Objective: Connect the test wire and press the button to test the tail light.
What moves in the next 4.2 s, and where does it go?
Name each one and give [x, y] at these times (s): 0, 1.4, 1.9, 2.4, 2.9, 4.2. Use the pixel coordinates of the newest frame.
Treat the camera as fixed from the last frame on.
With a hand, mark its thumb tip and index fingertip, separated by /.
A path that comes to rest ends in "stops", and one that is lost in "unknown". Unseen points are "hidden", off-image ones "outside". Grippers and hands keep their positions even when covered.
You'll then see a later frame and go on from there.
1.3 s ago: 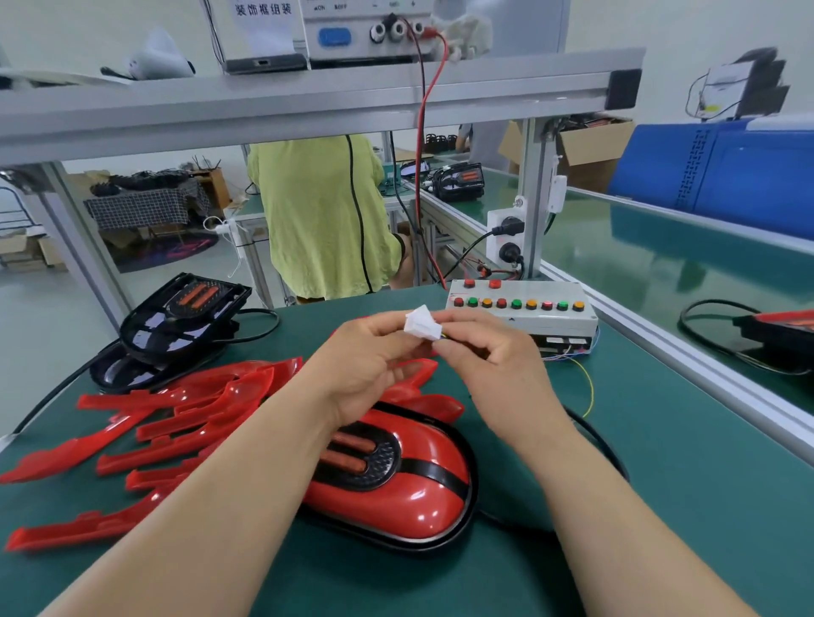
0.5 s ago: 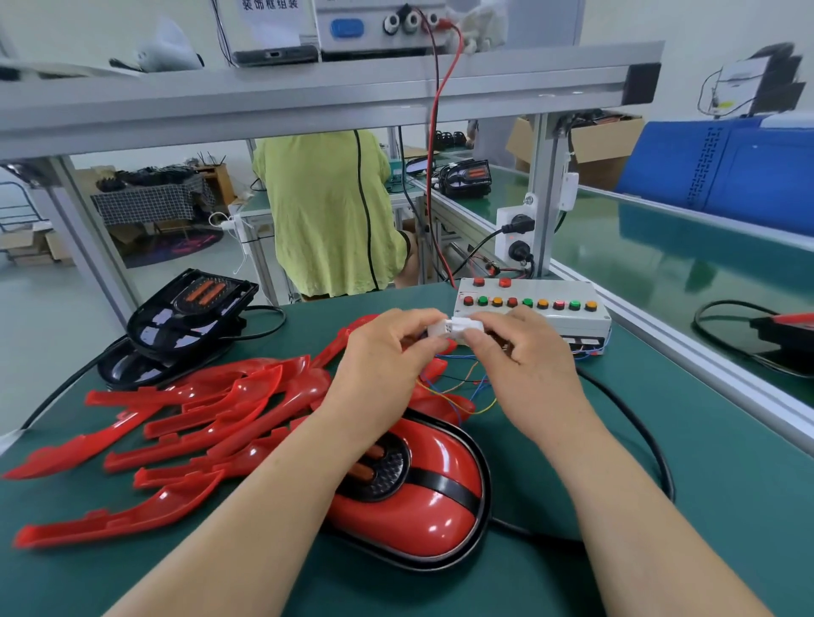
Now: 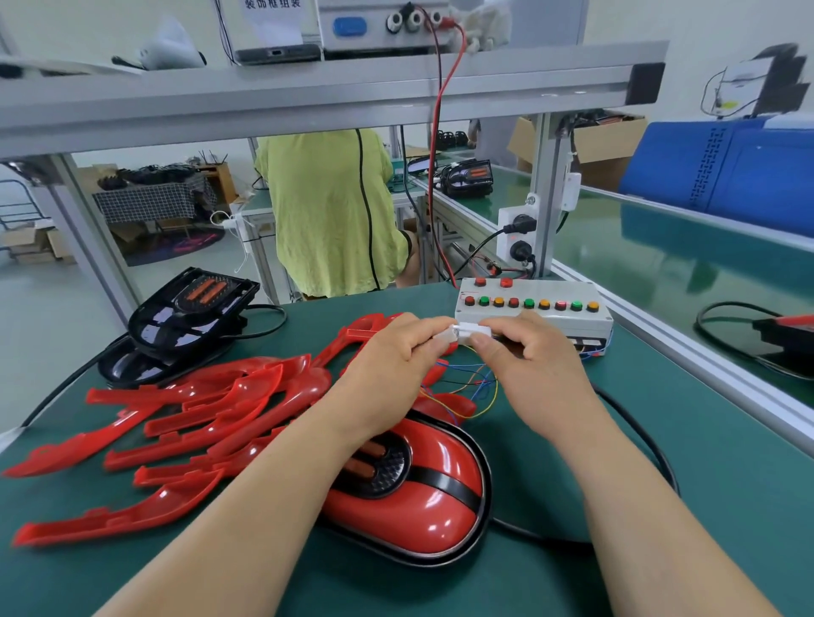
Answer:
white test connector with coloured wires: [453, 332] [450, 356] [447, 352] [458, 349] [460, 345] [468, 351]
left hand: [452, 336]/[478, 324] [444, 342]/[448, 360] [440, 335]/[441, 339] [422, 353]/[456, 348] [380, 377]/[383, 408] [427, 324]/[470, 283]
right hand: [472, 330]/[463, 333] [480, 339]/[460, 337] [467, 347]/[459, 349] [472, 342]/[467, 353] [478, 342]/[472, 355] [484, 353]/[476, 361]

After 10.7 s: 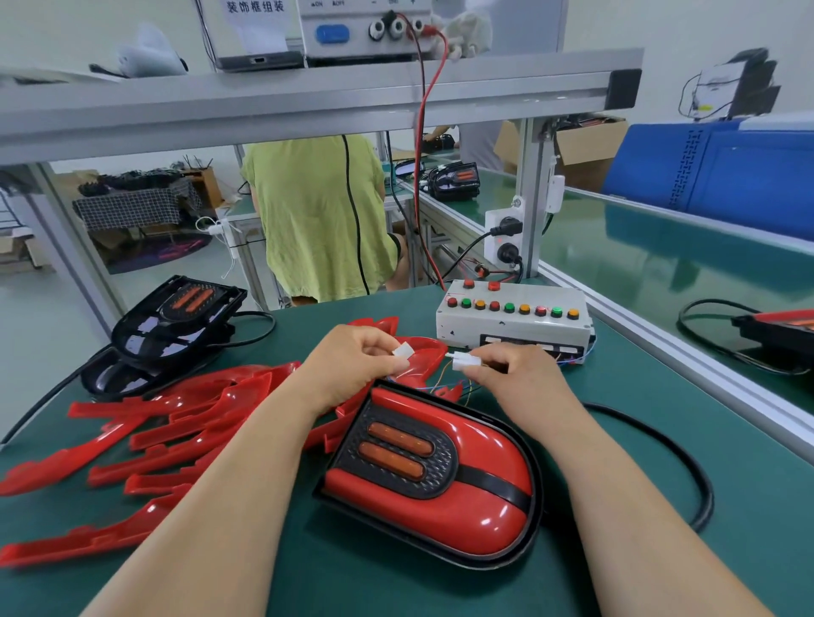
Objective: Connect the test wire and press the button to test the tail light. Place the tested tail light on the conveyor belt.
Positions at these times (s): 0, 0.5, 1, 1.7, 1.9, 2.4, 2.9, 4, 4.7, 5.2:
red-covered tail light with black cable: [432, 473] [432, 473] [432, 473] [432, 473] [428, 477] [443, 461] [436, 396] [395, 246] [512, 241] outside
white test connector with coloured wires: [403, 352] [421, 348] stops
left hand: [408, 365]/[404, 358] [409, 365]/[393, 403] [462, 351]/[456, 357] [159, 270]/[144, 260] [154, 260]/[142, 238] [453, 359]/[456, 357] [419, 335]/[423, 314] [356, 274]/[360, 280] [484, 246]/[464, 248] [775, 187]/[794, 185]
right hand: [459, 363]/[459, 364] [465, 365]/[460, 358] [450, 365]/[448, 328] [456, 358]/[460, 368] [425, 397]/[446, 399] [446, 405]/[434, 375] [490, 302]/[451, 321] [453, 322]/[428, 332] [569, 259]/[514, 262] outside

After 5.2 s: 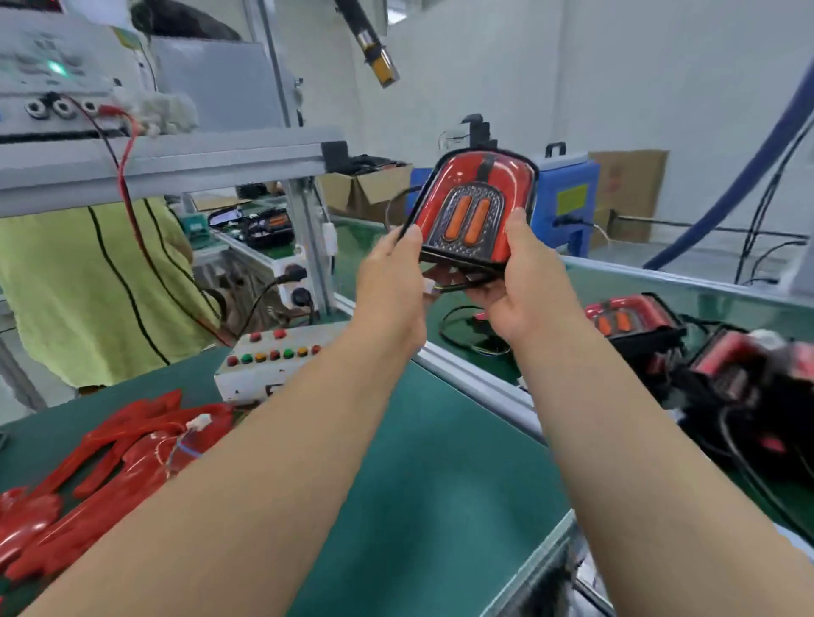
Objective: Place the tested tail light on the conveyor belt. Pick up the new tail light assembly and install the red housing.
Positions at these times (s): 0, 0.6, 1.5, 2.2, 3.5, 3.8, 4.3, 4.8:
red-covered tail light with black cable: [473, 214] [560, 271] [506, 321] [506, 321] hidden hidden hidden hidden
black tail light assembly with LED board: outside outside outside outside outside outside [92, 458] [78, 487]
left hand: [412, 234]/[428, 230] [507, 283]/[520, 287] [472, 278]/[476, 299] [105, 358]/[127, 341] outside outside [174, 578]/[147, 530] outside/[61, 504]
right hand: [506, 210]/[477, 219] [592, 264]/[613, 263] [563, 264]/[583, 215] [199, 351]/[160, 335] [128, 460]/[90, 462] [67, 491]/[71, 480] [139, 424]/[108, 444] [136, 413]/[72, 429]

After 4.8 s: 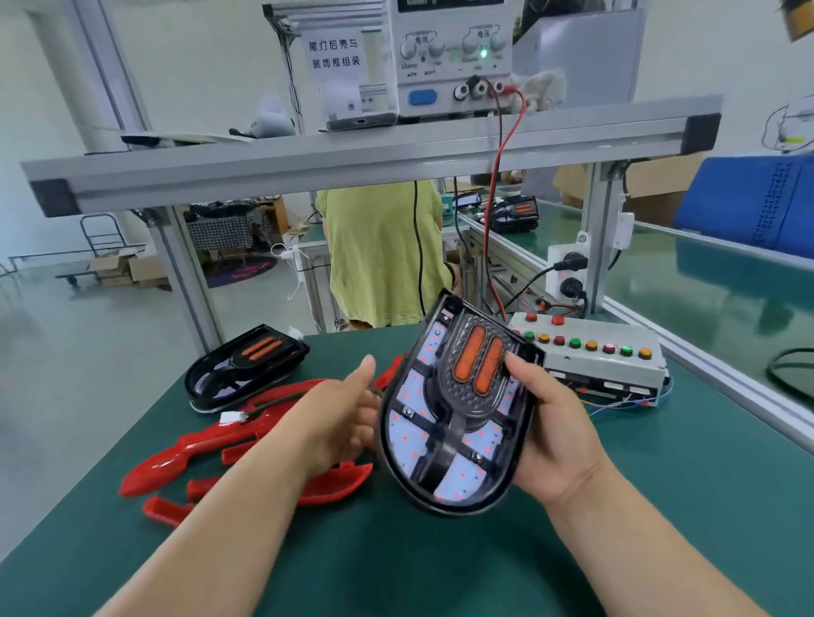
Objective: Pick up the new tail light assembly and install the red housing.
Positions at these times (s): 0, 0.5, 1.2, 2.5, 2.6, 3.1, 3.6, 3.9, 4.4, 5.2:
black tail light assembly with LED board: [460, 405] [464, 418] [486, 461] [509, 538] [502, 527] [479, 502] [506, 516] [506, 513] [498, 482] [459, 410]
red plastic housing piece: hidden hidden hidden [447, 412] [447, 412] [447, 412] [447, 412] [445, 408] [479, 370] [549, 447]
left hand: [376, 359]/[402, 407] [262, 320]/[280, 322] [423, 393]/[421, 417] [451, 460]/[470, 439] [438, 456]/[455, 435] [418, 454]/[420, 444] [418, 381]/[411, 394] [422, 417]/[407, 415] [410, 378]/[427, 375] [462, 462]/[468, 428]
right hand: [496, 360]/[448, 356] [486, 369]/[444, 370] [490, 373]/[447, 384] [470, 453]/[468, 441] [480, 448]/[472, 434] [502, 459]/[487, 457] [510, 457]/[509, 469] [511, 456]/[509, 462] [524, 418]/[500, 422] [514, 354]/[477, 373]

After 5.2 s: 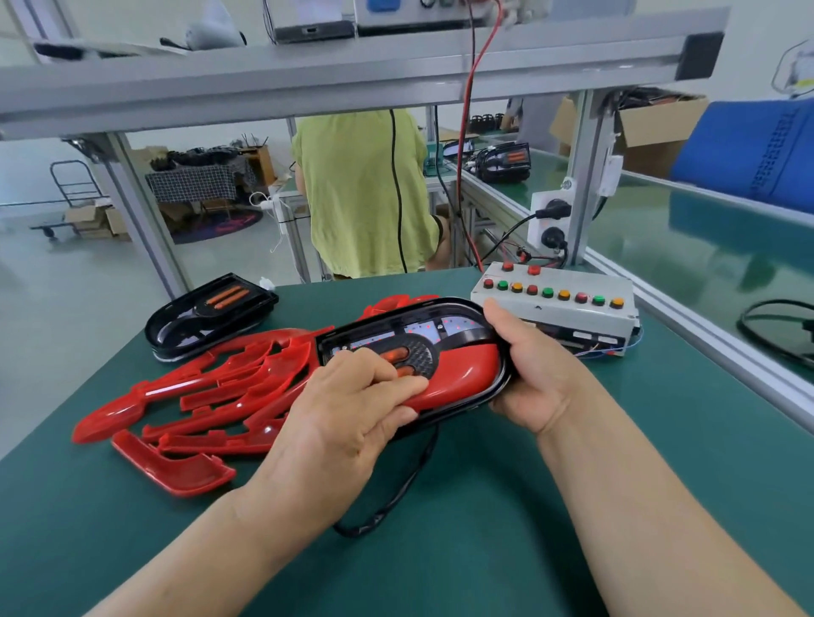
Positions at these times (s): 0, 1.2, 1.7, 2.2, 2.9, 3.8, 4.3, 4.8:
black tail light assembly with LED board: [413, 356] [419, 353] [419, 346] [415, 351] [431, 343] stops
red plastic housing piece: [448, 379] [427, 382] [438, 372] [442, 379] [427, 373] [433, 375] [426, 378] [434, 378]
left hand: [411, 407]/[421, 374] [405, 414]/[415, 374] [402, 396]/[413, 367] [406, 405]/[410, 373] [376, 367]/[385, 394] [380, 369]/[410, 388] [379, 381]/[404, 386] [370, 378]/[398, 375]
right hand: [479, 301]/[441, 320] [468, 316]/[442, 323] [494, 296]/[447, 319] [459, 321]/[439, 322] [471, 332]/[462, 325] [479, 329]/[466, 320] [470, 331]/[452, 314] [473, 351]/[453, 319]

